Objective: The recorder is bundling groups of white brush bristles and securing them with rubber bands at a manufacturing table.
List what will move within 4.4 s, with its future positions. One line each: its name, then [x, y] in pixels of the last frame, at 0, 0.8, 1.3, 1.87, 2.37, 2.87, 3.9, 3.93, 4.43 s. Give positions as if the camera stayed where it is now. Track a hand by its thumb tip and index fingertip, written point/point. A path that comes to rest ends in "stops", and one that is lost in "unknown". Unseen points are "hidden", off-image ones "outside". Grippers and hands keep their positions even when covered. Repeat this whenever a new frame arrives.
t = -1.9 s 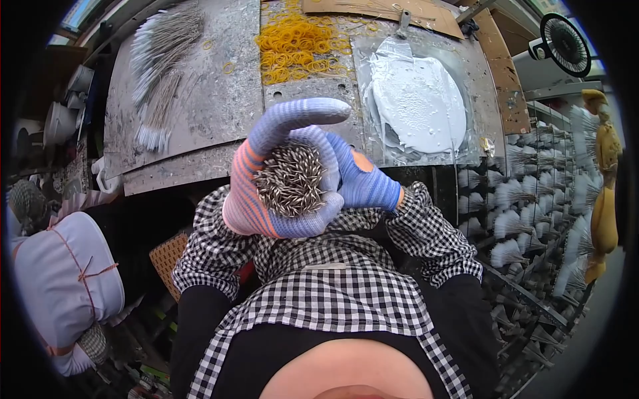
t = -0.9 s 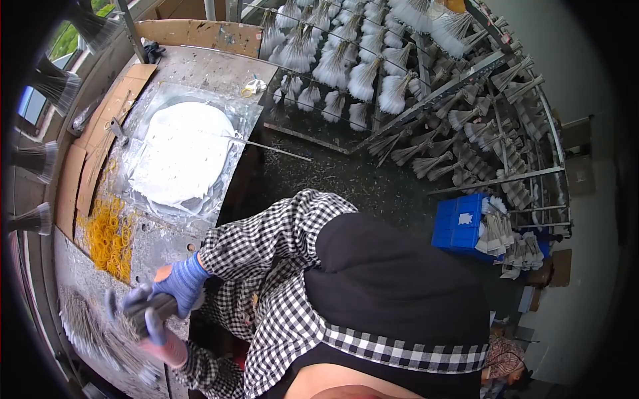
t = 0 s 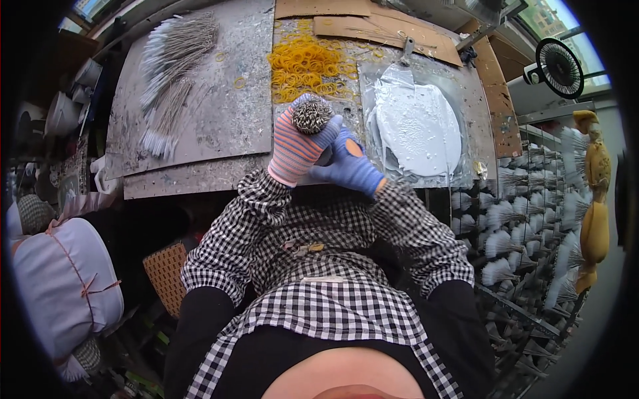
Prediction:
bundle of white-tipped bristles: [313, 120] [318, 165] [326, 110] [345, 111] [343, 120] hidden hidden hidden hidden
left hand: [343, 122]/[330, 113] [342, 134]/[338, 107] [357, 118]/[339, 96] [370, 117]/[359, 103] [368, 125]/[358, 109] [367, 144]/[380, 119] [424, 106]/[443, 84] [423, 108]/[442, 86] [393, 110]/[409, 84]
right hand: [313, 150]/[311, 121] [233, 167]/[203, 111] [303, 153]/[303, 118] [299, 143]/[314, 117] [278, 166]/[279, 131] [316, 142]/[325, 112] [402, 139]/[408, 123] [410, 141]/[416, 126] [400, 146]/[403, 128]

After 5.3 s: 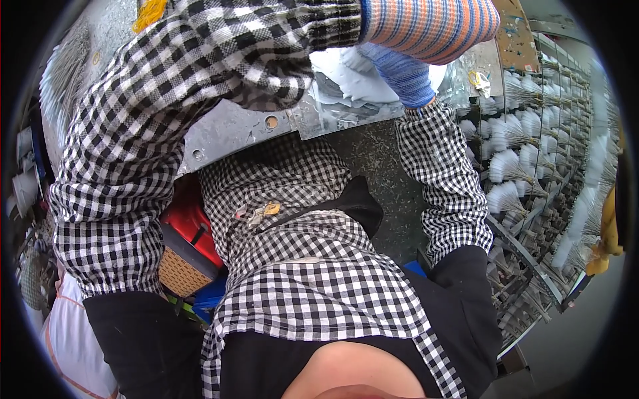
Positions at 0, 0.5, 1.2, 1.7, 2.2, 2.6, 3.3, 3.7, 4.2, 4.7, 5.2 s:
bundle of white-tipped bristles: hidden hidden hidden hidden [487, 54] [321, 69] [134, 162] [102, 238] [122, 270] [121, 271] [141, 198]
right hand: [360, 49]/[362, 25] [353, 54]/[367, 19] [354, 54]/[371, 22] [363, 53]/[366, 32] [254, 11]/outside [275, 76]/[280, 28] [187, 20]/[187, 17] [108, 216]/[103, 218] [92, 255]/[104, 263] [104, 269]/[81, 244] [102, 191]/[112, 178]

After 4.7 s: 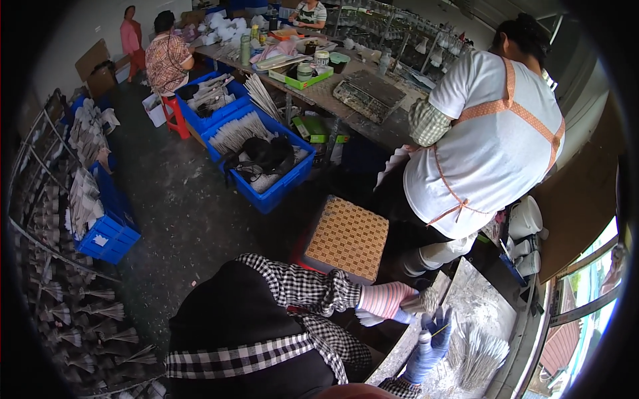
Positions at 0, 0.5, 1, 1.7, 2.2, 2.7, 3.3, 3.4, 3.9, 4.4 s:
bundle of white-tipped bristles: [405, 305] [392, 339] [404, 370] [403, 334] [401, 332] [402, 333] [399, 341] [399, 346] [401, 377] [405, 389]
yellow rubber band: [437, 330] hidden hidden hidden hidden hidden hidden [413, 327] [431, 369] [432, 388]
left hand: [412, 321]/[417, 311] [390, 352]/[395, 347] [403, 378]/[412, 381] [412, 327]/[411, 338] [406, 312]/[413, 329] [410, 314]/[415, 327] [412, 322]/[414, 336] [416, 331]/[414, 347] [406, 382]/[414, 377] [392, 398]/[413, 391]
right hand: [420, 332]/[447, 309] [427, 330]/[421, 330] [420, 363]/[429, 362] unknown

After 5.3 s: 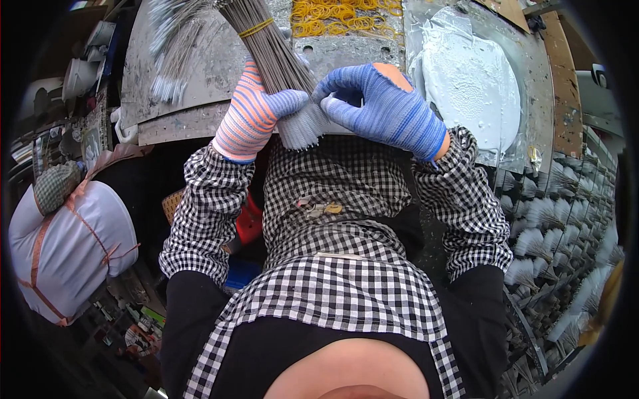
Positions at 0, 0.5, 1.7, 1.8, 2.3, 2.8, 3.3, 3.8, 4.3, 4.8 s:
bundle of white-tipped bristles: [280, 68] [308, 59] [316, 49] [316, 48] [313, 36] [370, 32] [460, 46] [510, 93] [492, 97] [490, 98]
yellow rubber band: [256, 29] [290, 5] hidden hidden outside [376, 6] [456, 44] [514, 92] [494, 96] [491, 98]
left hand: [303, 97]/[286, 40] [322, 82]/[317, 25] [327, 64]/[321, 13] [328, 65]/[324, 13] [325, 60]/[322, 4] [414, 41]/outside [497, 67]/[494, 35] [507, 89]/[529, 83] [482, 88]/[500, 83] [480, 86]/[497, 84]
right hand: [328, 110]/[328, 96] [348, 103]/[351, 83] [349, 91]/[353, 73] [349, 92]/[353, 73] [342, 85]/[349, 62] [389, 77]/[395, 56] [456, 83]/[454, 65] [471, 93]/[459, 77] [458, 94]/[456, 78] [451, 97]/[453, 77]

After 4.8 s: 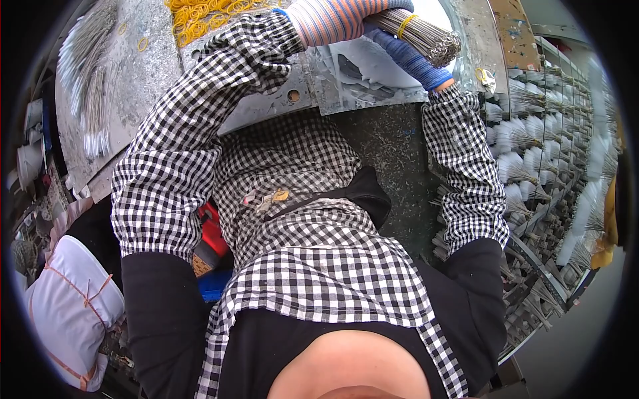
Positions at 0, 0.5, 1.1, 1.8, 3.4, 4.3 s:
bundle of white-tipped bristles: [404, 27] [416, 6] [417, 13] [411, 39] [502, 177] [466, 196]
yellow rubber band: [405, 26] [415, 1] [419, 11] [410, 36] hidden hidden
left hand: [389, 18]/[408, 9] [410, 11]/outside [406, 12]/outside [396, 24]/[415, 19] [509, 187]/[511, 183] [490, 190]/[485, 194]
right hand: [373, 42]/[370, 21] [375, 30]/[379, 21] [378, 31]/[384, 21] [376, 38]/[383, 30] [423, 238]/[422, 235] [396, 248]/[394, 245]

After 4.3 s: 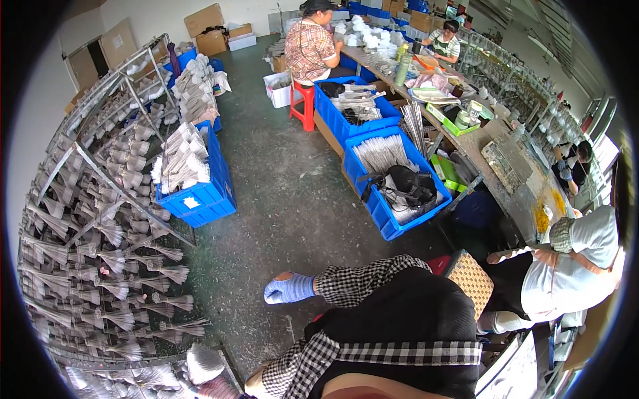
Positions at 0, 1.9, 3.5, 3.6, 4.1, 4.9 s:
bundle of white-tipped bristles: [203, 363] outside [479, 392] [475, 396] [481, 398] outside
yellow rubber band: hidden hidden hidden hidden [507, 394] outside
left hand: [182, 377]/[180, 364] outside [502, 382]/[490, 395] [501, 386]/[486, 396] outside outside
right hand: [270, 302]/[269, 298] outside outside outside outside outside

